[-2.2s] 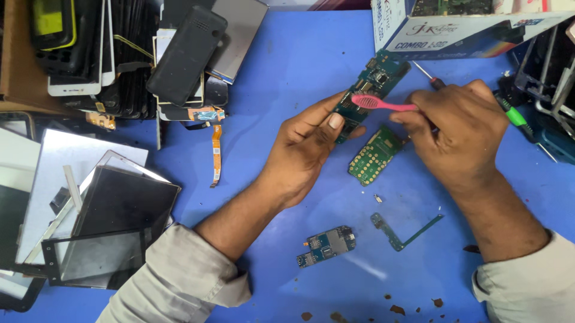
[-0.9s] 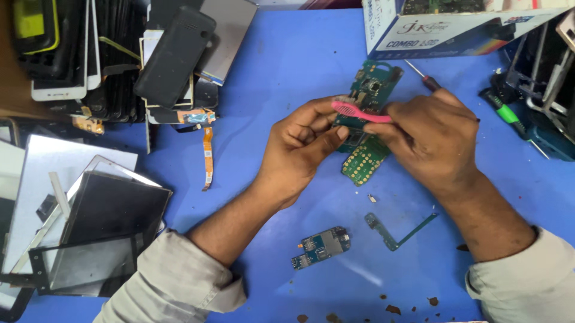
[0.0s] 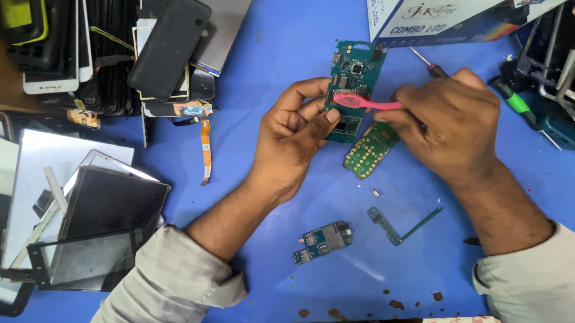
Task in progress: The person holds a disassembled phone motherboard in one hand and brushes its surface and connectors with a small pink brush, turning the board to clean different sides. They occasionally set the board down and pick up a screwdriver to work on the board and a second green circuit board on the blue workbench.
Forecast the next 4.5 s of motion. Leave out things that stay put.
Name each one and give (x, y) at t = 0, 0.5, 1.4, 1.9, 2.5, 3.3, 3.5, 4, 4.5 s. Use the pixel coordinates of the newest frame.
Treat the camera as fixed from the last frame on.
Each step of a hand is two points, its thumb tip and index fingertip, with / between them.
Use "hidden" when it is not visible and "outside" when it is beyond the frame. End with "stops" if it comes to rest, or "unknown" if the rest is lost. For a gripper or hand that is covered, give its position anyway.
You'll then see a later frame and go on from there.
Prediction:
teal phone motherboard: (352, 91) (341, 85) (353, 92) (339, 81) (346, 82) (314, 71) (316, 72) (321, 78) (321, 77)
pink toothbrush: (381, 106) (393, 98) (383, 107) (403, 93) (376, 113) (394, 97) (359, 124) (391, 100) (362, 124)
left hand: (335, 114)/(336, 85) (326, 108)/(325, 78) (340, 119)/(342, 84) (335, 110)/(333, 71) (341, 118)/(340, 76) (304, 86)/(330, 66) (307, 88)/(329, 66) (310, 91)/(334, 72) (313, 91)/(335, 74)
right hand: (370, 118)/(400, 104) (380, 109)/(411, 96) (378, 118)/(401, 103) (388, 103)/(414, 89) (374, 118)/(394, 103) (375, 114)/(393, 101) (363, 128)/(383, 114) (372, 120)/(392, 106) (363, 125)/(386, 110)

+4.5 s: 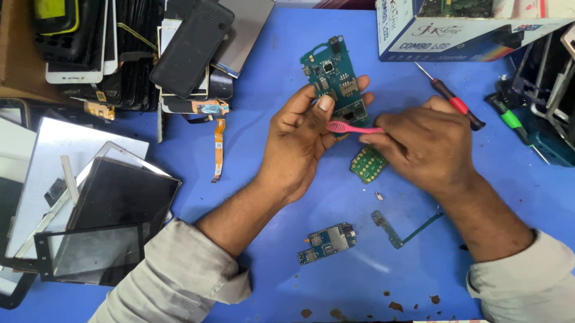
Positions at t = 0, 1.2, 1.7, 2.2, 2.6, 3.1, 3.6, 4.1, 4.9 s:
teal phone motherboard: (335, 84) (325, 80) (317, 80) (327, 81) (335, 88) (332, 89) (331, 89) (329, 86) (335, 92)
pink toothbrush: (368, 131) (370, 128) (396, 110) (370, 131) (390, 115) (374, 128) (385, 118) (384, 119) (390, 118)
left hand: (327, 97)/(348, 82) (322, 95)/(332, 72) (317, 91)/(322, 70) (325, 97)/(333, 74) (333, 102)/(343, 76) (330, 103)/(338, 77) (327, 101)/(335, 76) (325, 98)/(344, 71) (332, 103)/(351, 77)
right hand: (370, 132)/(392, 119) (372, 133)/(393, 122) (378, 129)/(395, 117) (375, 136)/(393, 124) (376, 130)/(395, 120) (374, 131)/(395, 120) (375, 130)/(395, 121) (375, 131)/(392, 121) (381, 127)/(393, 115)

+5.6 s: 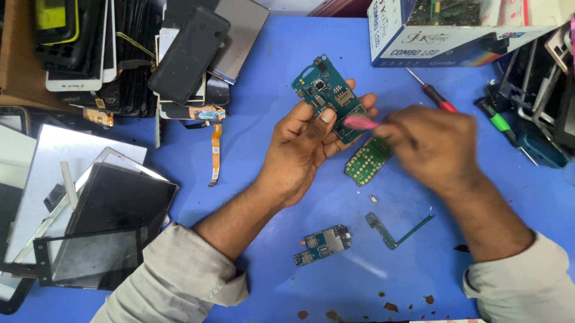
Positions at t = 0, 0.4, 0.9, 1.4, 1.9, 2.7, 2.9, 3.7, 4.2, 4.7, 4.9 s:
teal phone motherboard: (332, 99) (333, 101) (337, 103) (333, 101) (337, 101) (337, 101) (340, 103) (362, 136) (360, 139) (360, 138) (349, 128)
pink toothbrush: (380, 127) (361, 141) (390, 121) (363, 139) (364, 139) (386, 122) (363, 138) (401, 113) (383, 126) (378, 129) (391, 114)
left hand: (328, 109)/(349, 85) (330, 111)/(352, 88) (331, 113)/(353, 90) (327, 110)/(350, 89) (332, 111)/(354, 90) (332, 111)/(354, 91) (335, 113)/(357, 92) (357, 142)/(373, 138) (352, 140)/(363, 134) (356, 145)/(365, 137) (349, 138)/(359, 125)
right hand: (375, 127)/(390, 123) (369, 135)/(388, 131) (374, 125)/(391, 124) (367, 135)/(386, 134) (363, 141)/(385, 138) (373, 126)/(393, 126) (370, 132)/(392, 129) (389, 116)/(402, 122) (380, 124)/(396, 128) (377, 128)/(391, 133) (389, 114)/(404, 119)

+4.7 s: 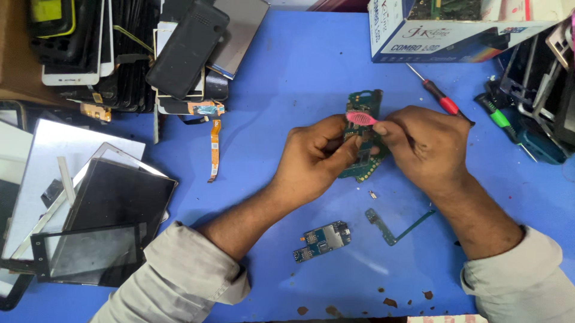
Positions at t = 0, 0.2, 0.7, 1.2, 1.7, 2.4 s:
teal phone motherboard: (360, 133) (350, 123) (366, 133) (363, 137) (358, 135) (357, 133)
pink toothbrush: (379, 124) (392, 109) (390, 122) (387, 132) (402, 112) (386, 127)
left hand: (357, 141)/(365, 133) (350, 133)/(360, 120) (358, 139)/(371, 129) (356, 146)/(367, 136) (354, 139)/(363, 147) (355, 139)/(362, 138)
right hand: (378, 123)/(392, 128) (390, 109)/(405, 114) (378, 121)/(398, 121) (384, 128)/(409, 119) (385, 118)/(408, 119) (381, 125)/(407, 121)

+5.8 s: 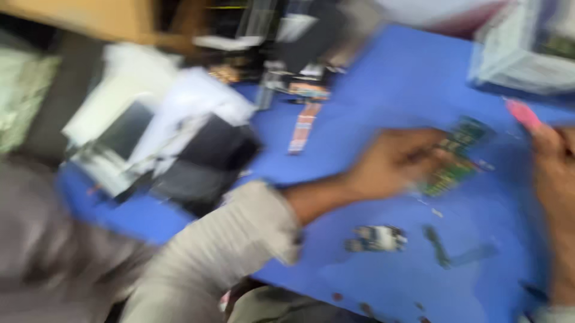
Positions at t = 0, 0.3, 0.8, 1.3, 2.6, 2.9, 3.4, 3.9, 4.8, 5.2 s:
teal phone motherboard: (452, 151) (445, 157) (442, 151) (446, 158) (446, 150) (444, 151) (441, 145) (446, 150) stops
pink toothbrush: (535, 127) (475, 156) (558, 136) (481, 156) (526, 154) (509, 149) (523, 152) (504, 140) stops
left hand: (451, 152)/(454, 153) (440, 155)/(450, 157) (438, 155)/(452, 151) (444, 166)/(453, 159) (442, 160)/(459, 149) (443, 161)/(456, 146) (440, 155)/(450, 138) (444, 156)/(453, 142) (443, 157)/(459, 145) (444, 156)/(460, 144)
right hand: (533, 130)/(546, 152) (470, 149)/(495, 157) (532, 135)/(544, 153) (470, 154)/(496, 160) (526, 148)/(525, 161) (512, 143)/(508, 162) (515, 146)/(518, 162) (510, 146)/(515, 138) (507, 143)/(515, 145) (506, 143)/(512, 142)

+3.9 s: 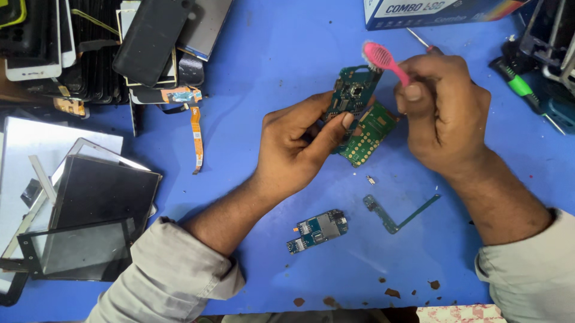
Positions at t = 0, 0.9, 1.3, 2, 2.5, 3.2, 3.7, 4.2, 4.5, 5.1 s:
teal phone motherboard: (348, 108) (351, 109) (350, 108) (350, 106) (343, 96) (351, 104) stops
pink toothbrush: (402, 77) (408, 76) (407, 76) (401, 72) (414, 68) (408, 69) (404, 69) stops
left hand: (347, 117)/(353, 96) (348, 117)/(361, 97) (347, 116)/(362, 95) (345, 111)/(359, 91) (340, 102)/(351, 90) (350, 112)/(362, 96) stops
right hand: (408, 83)/(414, 70) (406, 79)/(418, 77) (406, 79)/(415, 75) (401, 76)/(412, 75) (407, 74)/(417, 76) (406, 71)/(416, 75) (405, 74)/(415, 74) (401, 72)/(412, 75) stops

